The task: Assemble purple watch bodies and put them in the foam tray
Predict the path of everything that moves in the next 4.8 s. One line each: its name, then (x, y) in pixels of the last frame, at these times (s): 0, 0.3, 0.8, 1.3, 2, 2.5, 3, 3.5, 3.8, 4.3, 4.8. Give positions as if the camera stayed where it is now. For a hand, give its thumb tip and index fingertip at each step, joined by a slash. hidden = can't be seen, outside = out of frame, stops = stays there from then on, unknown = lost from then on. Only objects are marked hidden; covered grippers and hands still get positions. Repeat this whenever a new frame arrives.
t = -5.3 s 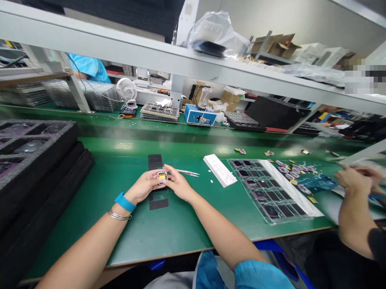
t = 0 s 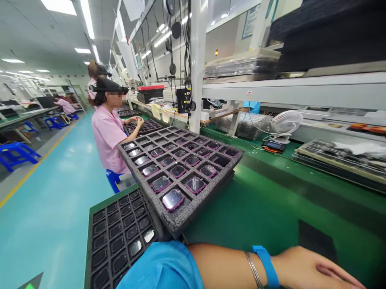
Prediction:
left hand: outside/(378, 285) outside outside/(362, 279) outside/(367, 285) outside/(358, 283) outside/(366, 288) outside outside/(361, 285) outside/(343, 265) outside outside

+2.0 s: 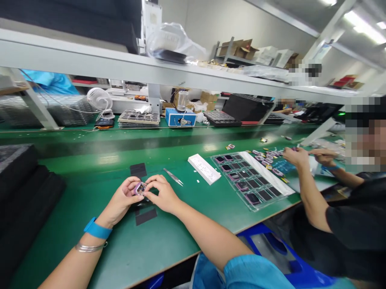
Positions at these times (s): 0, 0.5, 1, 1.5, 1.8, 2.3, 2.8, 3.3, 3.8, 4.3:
purple watch body with yellow battery: (140, 189) (141, 189) (140, 190) (139, 188) (134, 187) (148, 196) (147, 195) (144, 197) (134, 193) (130, 193)
left hand: (144, 196)/(139, 181) (143, 193)/(142, 180) (142, 196)/(141, 181) (142, 193)/(140, 181) (135, 189)/(134, 178) (147, 199)/(150, 187) (145, 192)/(150, 187) (146, 193)/(149, 189) (137, 190)/(139, 186) (134, 189)/(135, 186)
right hand: (142, 195)/(143, 194) (199, 155)/(197, 156) (147, 188)/(146, 189) (144, 190)/(145, 186) (146, 193)/(146, 192) (147, 188)/(144, 187) (147, 186)/(143, 184) (145, 188)/(141, 187) (145, 191)/(144, 189) (137, 207)/(138, 209)

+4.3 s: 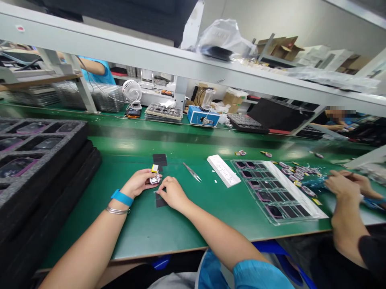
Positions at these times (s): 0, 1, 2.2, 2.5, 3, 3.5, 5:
purple watch body with yellow battery: (154, 177) (161, 182) (164, 183) (163, 179) (165, 178) (159, 177) hidden
purple watch body with yellow battery: (241, 153) (241, 153) (241, 153) (241, 153) (241, 153) (241, 153) (225, 149)
left hand: (158, 175)/(159, 172) (166, 179)/(167, 178) (167, 182)/(169, 177) (163, 176)/(168, 172) (169, 180)/(170, 173) (162, 177)/(162, 166) unknown
right hand: (158, 191)/(159, 193) (163, 182)/(169, 178) (167, 176)/(165, 176) (164, 181)/(161, 182) (164, 184)/(163, 172) (166, 180)/(166, 168) (226, 145)/(229, 146)

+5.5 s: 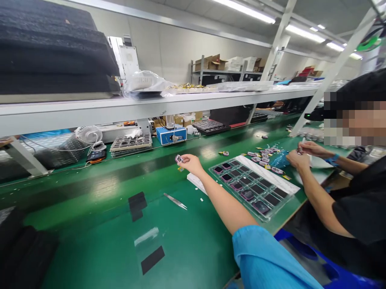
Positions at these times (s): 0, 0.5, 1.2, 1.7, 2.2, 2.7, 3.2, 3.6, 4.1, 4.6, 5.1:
purple watch body with yellow battery: (180, 161) (137, 249) (130, 240) (128, 244) (135, 240) (129, 252) (123, 254) (127, 247) (122, 254) (134, 262) (139, 258)
right hand: (179, 165)/(180, 159) (142, 228)/(143, 208) (148, 227)/(147, 226) (142, 240)/(142, 237) (142, 242)/(142, 241) (178, 190)/(177, 191) (147, 231)/(147, 232) (147, 232)/(144, 232) (150, 233)/(150, 222) (148, 231)/(142, 227) (150, 219)/(147, 208)

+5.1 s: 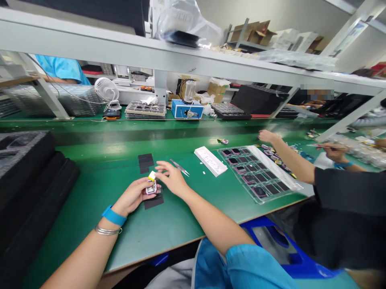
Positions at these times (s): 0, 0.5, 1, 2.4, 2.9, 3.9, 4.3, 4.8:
right hand: (158, 172)/(156, 163) (162, 200)/(160, 198) (162, 199)/(162, 201) (164, 188)/(163, 189) (151, 189)/(154, 183) (152, 188)/(152, 181) (153, 178)/(153, 177) (153, 184)/(146, 183)

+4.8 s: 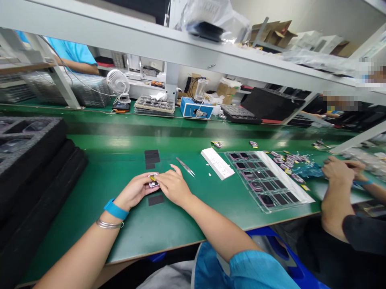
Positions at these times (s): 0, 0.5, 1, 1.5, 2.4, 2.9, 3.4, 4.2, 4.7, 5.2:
purple watch body with yellow battery: (153, 181) (155, 178) (157, 178) (145, 171) hidden hidden hidden hidden hidden hidden
purple watch body with yellow battery: (217, 144) (217, 144) (217, 144) (217, 144) (217, 144) (217, 144) (210, 136) (166, 170) (168, 170) (169, 167)
left hand: (154, 179)/(158, 174) (159, 177)/(161, 172) (161, 179)/(163, 172) (153, 175)/(146, 162) unknown
right hand: (158, 181)/(152, 179) (157, 182)/(157, 169) (156, 184)/(155, 169) (171, 171)/(168, 164) (165, 172)/(164, 168) (186, 147)/(181, 142) (204, 144)/(204, 138) (163, 177)/(159, 171) (158, 180)/(158, 179) (191, 158)/(190, 158)

